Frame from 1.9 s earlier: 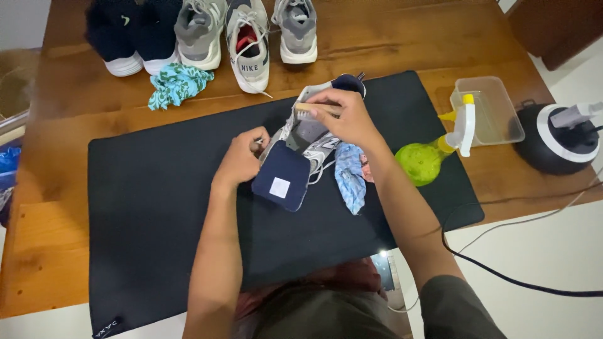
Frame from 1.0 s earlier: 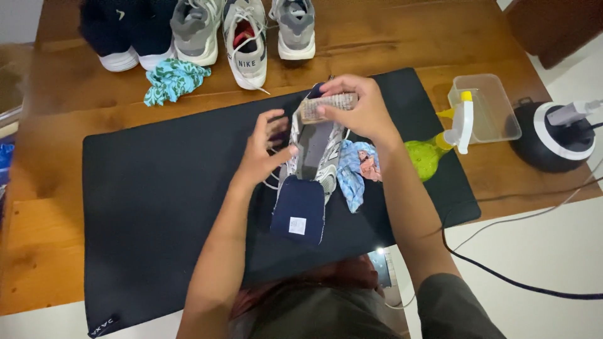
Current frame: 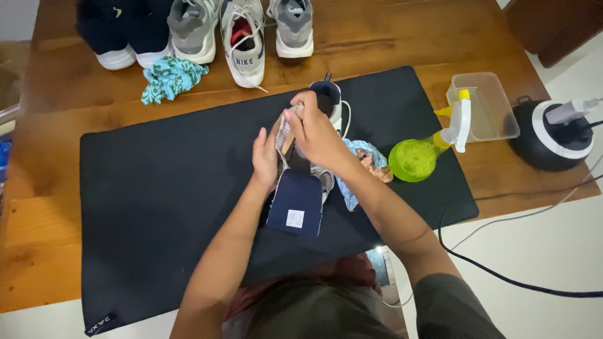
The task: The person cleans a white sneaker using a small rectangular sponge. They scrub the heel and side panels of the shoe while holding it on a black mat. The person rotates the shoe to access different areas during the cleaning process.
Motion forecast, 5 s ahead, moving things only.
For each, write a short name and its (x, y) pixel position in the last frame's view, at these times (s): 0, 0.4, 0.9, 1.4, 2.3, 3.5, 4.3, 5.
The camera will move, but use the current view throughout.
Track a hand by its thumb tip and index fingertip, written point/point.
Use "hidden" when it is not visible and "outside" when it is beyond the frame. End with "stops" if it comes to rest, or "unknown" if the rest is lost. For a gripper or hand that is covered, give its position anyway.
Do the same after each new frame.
small wooden scrub brush: (288, 129) (289, 139) (294, 123) (290, 124) (292, 130) (295, 140) (288, 123) (312, 100)
left hand: (261, 127)/(286, 110) (262, 132)/(282, 109) (272, 134)/(284, 113) (271, 132)/(283, 106) (277, 136)/(285, 110) (276, 138)/(282, 109) (279, 135)/(283, 108) (310, 140)/(286, 106)
right hand: (286, 113)/(291, 103) (284, 140)/(286, 113) (293, 120)/(300, 96) (290, 122)/(295, 98) (289, 130)/(293, 107) (293, 138)/(293, 116) (293, 117)/(294, 96) (327, 96)/(348, 79)

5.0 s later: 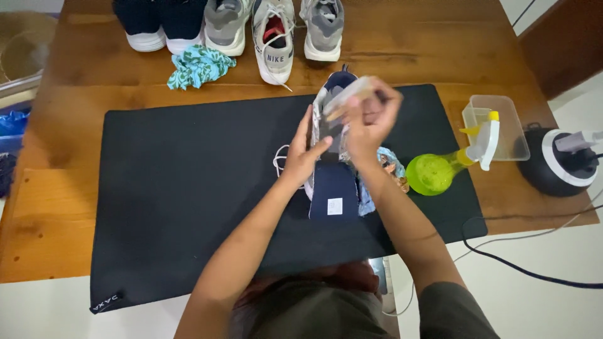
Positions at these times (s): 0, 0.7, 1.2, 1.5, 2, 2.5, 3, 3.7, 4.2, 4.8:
white and navy New Balance sneaker: (334, 147) (290, 122) (236, 102) (245, 106) (259, 111) (296, 132) (295, 132) (295, 137) (301, 138) (300, 138)
small wooden scrub brush: (347, 99) (365, 103) (375, 112) stops
white shoelace: (279, 160) (279, 160) (318, 175) (326, 160) (352, 125) (349, 134) (360, 124) stops
left hand: (332, 139)/(311, 105) (251, 124)/(245, 88) (211, 122)/(200, 87) (210, 121)/(199, 87) (225, 126)/(217, 90) (266, 132)/(270, 106) (263, 132)/(266, 102) (268, 135)/(272, 101) (284, 137)/(274, 93) (298, 148)/(276, 81)
right hand: (358, 97)/(380, 84) (354, 113)/(362, 92) (302, 165)/(298, 150) (338, 135)/(332, 130) (387, 79)/(386, 78) (359, 96)/(351, 85) (302, 191)/(282, 147) (304, 134)/(312, 97) (312, 134)/(310, 124) (319, 133)/(316, 106)

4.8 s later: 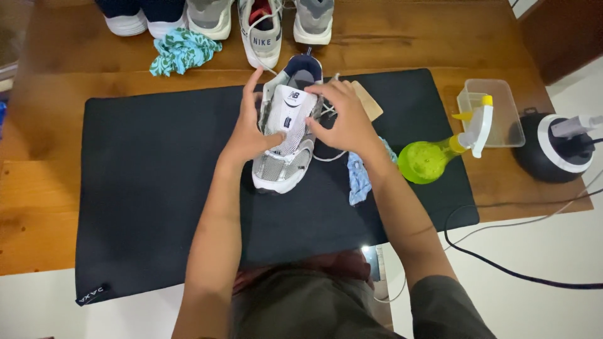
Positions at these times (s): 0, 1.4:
left hand: (287, 136)/(261, 65) (287, 143)/(274, 78)
right hand: (308, 119)/(304, 92) (315, 112)/(314, 99)

